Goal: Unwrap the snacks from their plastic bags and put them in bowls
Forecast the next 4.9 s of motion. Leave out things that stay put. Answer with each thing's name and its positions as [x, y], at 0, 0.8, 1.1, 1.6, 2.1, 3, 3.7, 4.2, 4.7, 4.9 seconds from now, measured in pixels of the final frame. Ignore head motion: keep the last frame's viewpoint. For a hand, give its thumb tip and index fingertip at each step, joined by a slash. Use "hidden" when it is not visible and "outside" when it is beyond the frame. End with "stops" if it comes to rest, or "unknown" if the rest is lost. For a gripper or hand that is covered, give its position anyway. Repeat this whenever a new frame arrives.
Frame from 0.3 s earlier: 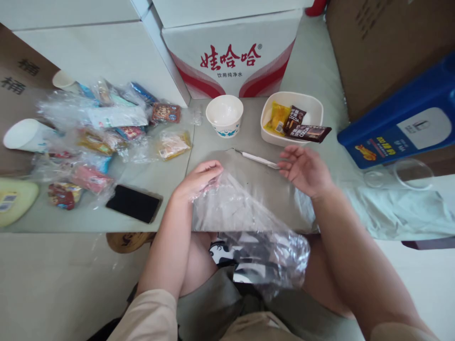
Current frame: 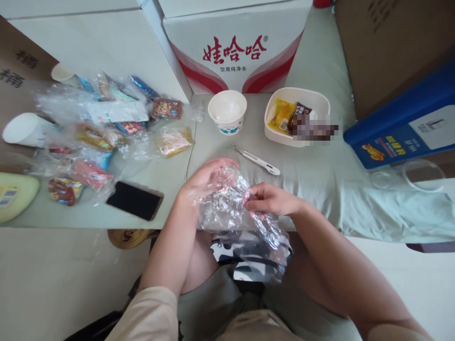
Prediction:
empty clear plastic bag: [245, 216] [263, 175] [248, 188] [250, 178] [249, 171] [244, 177] [210, 151] hidden hidden hidden
clear plastic bag of the yellow snack: [166, 142] [166, 142] [166, 142] [166, 142] [166, 142] [166, 142] [166, 142] [166, 142] [166, 142] [182, 147]
yellow snack packet: [174, 141] [174, 141] [174, 141] [174, 141] [174, 141] [174, 141] [174, 141] [174, 141] [174, 141] [183, 147]
left hand: [229, 157]/[235, 168] [237, 172]/[235, 166] [226, 157]/[229, 169] [246, 173]/[241, 172] [238, 168]/[233, 162] [244, 173]/[240, 168] [206, 150]/[203, 154] unknown

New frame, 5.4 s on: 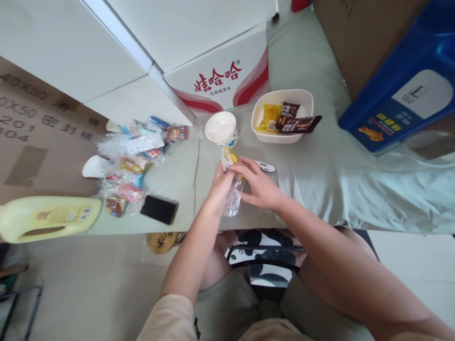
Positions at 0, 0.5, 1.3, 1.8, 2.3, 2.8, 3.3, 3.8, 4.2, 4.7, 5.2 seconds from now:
clear plastic bag of the yellow snack: [232, 188] [245, 177] [234, 163] [241, 175] [231, 173] [231, 172] [231, 171] [232, 173] [233, 175] [214, 160] [221, 161]
yellow snack packet: [230, 160] [236, 159] [235, 169] [242, 177] [234, 172] [233, 171] [233, 172] [234, 173] [234, 175] [212, 159] [219, 159]
white utility knife: [262, 166] [262, 166] [262, 166] [262, 166] [262, 166] [262, 166] [262, 166] [262, 166] [262, 166] [257, 163] [243, 163]
left hand: [239, 164]/[233, 163] [233, 157]/[231, 151] [239, 181]/[233, 152] [248, 181]/[239, 154] [230, 163]/[230, 156] [235, 166]/[229, 158] [235, 167]/[230, 159] [238, 168]/[232, 162] [239, 170]/[233, 164] [213, 159]/[207, 157] [227, 161]/[218, 158]
right hand: [238, 192]/[227, 170] [243, 171]/[247, 171] [242, 176]/[250, 166] [246, 176]/[239, 170] [242, 180]/[233, 170] [245, 175]/[237, 166] [246, 174]/[239, 167] [247, 175]/[240, 170] [246, 176]/[242, 173] [261, 165]/[259, 163] [247, 168]/[249, 178]

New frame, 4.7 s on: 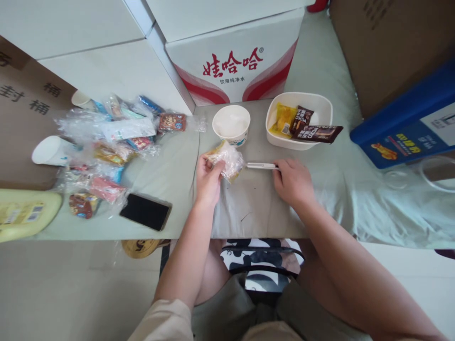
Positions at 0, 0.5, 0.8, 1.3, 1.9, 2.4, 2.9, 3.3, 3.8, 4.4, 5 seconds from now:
clear plastic bag of the yellow snack: [227, 161] [236, 163] [234, 162] [197, 151] [240, 170] [242, 176] [243, 178] [241, 174] [242, 175] stops
yellow snack packet: [223, 159] [232, 160] [230, 159] [197, 154] [241, 174] [242, 176] stops
white utility knife: [263, 166] [252, 166] [251, 165] [263, 162] [269, 162] [276, 166] stops
left hand: [225, 160]/[214, 156] [241, 164]/[227, 157] [237, 162]/[224, 157] [199, 153]/[191, 153] [242, 171]/[234, 160] [233, 160]/[231, 166] [234, 161]/[233, 165] [231, 160]/[228, 165] [231, 160]/[229, 164] [235, 162]/[234, 163] [238, 165]/[237, 166]
right hand: [274, 170]/[270, 168] [263, 174]/[262, 183] [258, 176]/[260, 183] [269, 169]/[273, 182] [274, 169]/[270, 164] [259, 181]/[256, 178] [263, 180]/[256, 172] [260, 180]/[256, 179] [263, 180]/[261, 181] [261, 182]/[261, 184] [258, 186]/[259, 188]

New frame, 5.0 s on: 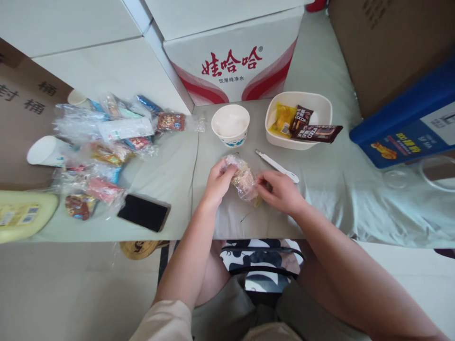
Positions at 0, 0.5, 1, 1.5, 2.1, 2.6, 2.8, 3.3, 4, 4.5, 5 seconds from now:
clear plastic bag of the yellow snack: [242, 178] [242, 179] [243, 181] [244, 180] [260, 165] [245, 176] [257, 180] [254, 166] [254, 189] [232, 183] [230, 187]
yellow snack packet: [242, 178] [242, 178] [243, 180] [243, 177] [259, 168] [242, 161] [256, 167] [251, 162] [256, 162] [266, 164] [310, 102]
left hand: [237, 165]/[237, 166] [237, 166]/[237, 168] [240, 167]/[241, 168] [242, 166]/[240, 165] [256, 172]/[254, 167] [237, 158]/[242, 162] [246, 163]/[254, 164] [260, 176]/[248, 161] [243, 162]/[243, 160] [214, 152]/[217, 157] [229, 157]/[231, 166]
right hand: [258, 186]/[259, 189] [257, 189]/[259, 190] [255, 192]/[257, 194] [250, 190]/[254, 184] [259, 171]/[260, 164] [259, 177]/[259, 170] [259, 171]/[258, 163] [258, 172]/[265, 158] [268, 161]/[256, 159] [269, 159]/[265, 154] [264, 172]/[263, 165]

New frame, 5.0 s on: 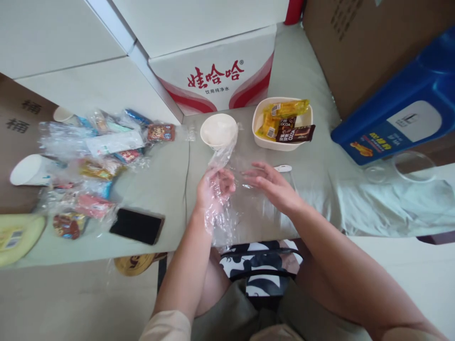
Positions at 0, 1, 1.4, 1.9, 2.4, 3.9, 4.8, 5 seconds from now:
clear plastic bag of the yellow snack: [222, 194] [240, 187] [241, 190] [247, 193] [250, 197] [239, 203] [240, 186] [245, 184]
left hand: [219, 165]/[222, 173] [224, 174]/[218, 173] [207, 175]/[199, 166] [211, 178]/[213, 171] [207, 176]/[206, 179] [225, 183]/[223, 188] [229, 178]/[225, 171] [233, 179]/[230, 178]
right hand: [253, 177]/[253, 170] [263, 174]/[264, 162] [276, 167]/[276, 155] [281, 170]/[279, 157] [287, 170]/[290, 176] [262, 176]/[261, 185] [251, 183]/[254, 181] [252, 180]/[255, 178]

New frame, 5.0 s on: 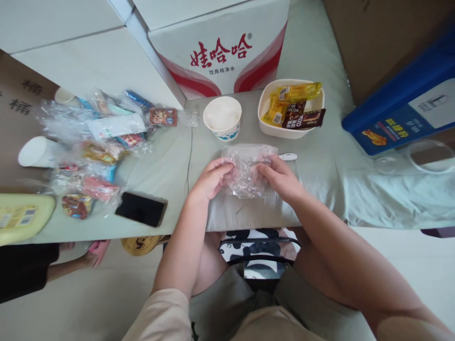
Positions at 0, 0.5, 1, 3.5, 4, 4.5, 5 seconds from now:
pink snack in clear plastic bag: [100, 189] [100, 189] [100, 189] [105, 176] [231, 174] [243, 172] [244, 164]
left hand: [235, 165]/[231, 165] [221, 162]/[219, 165] [214, 155]/[209, 156] [212, 183]/[211, 186] [242, 170]/[245, 167] [247, 165]/[246, 158] [254, 181]/[248, 155]
right hand: [254, 166]/[257, 165] [268, 157]/[266, 168] [261, 165]/[264, 159] [164, 180]/[170, 177] [240, 208]/[234, 197] [252, 194]/[249, 195] [252, 173]/[259, 160]

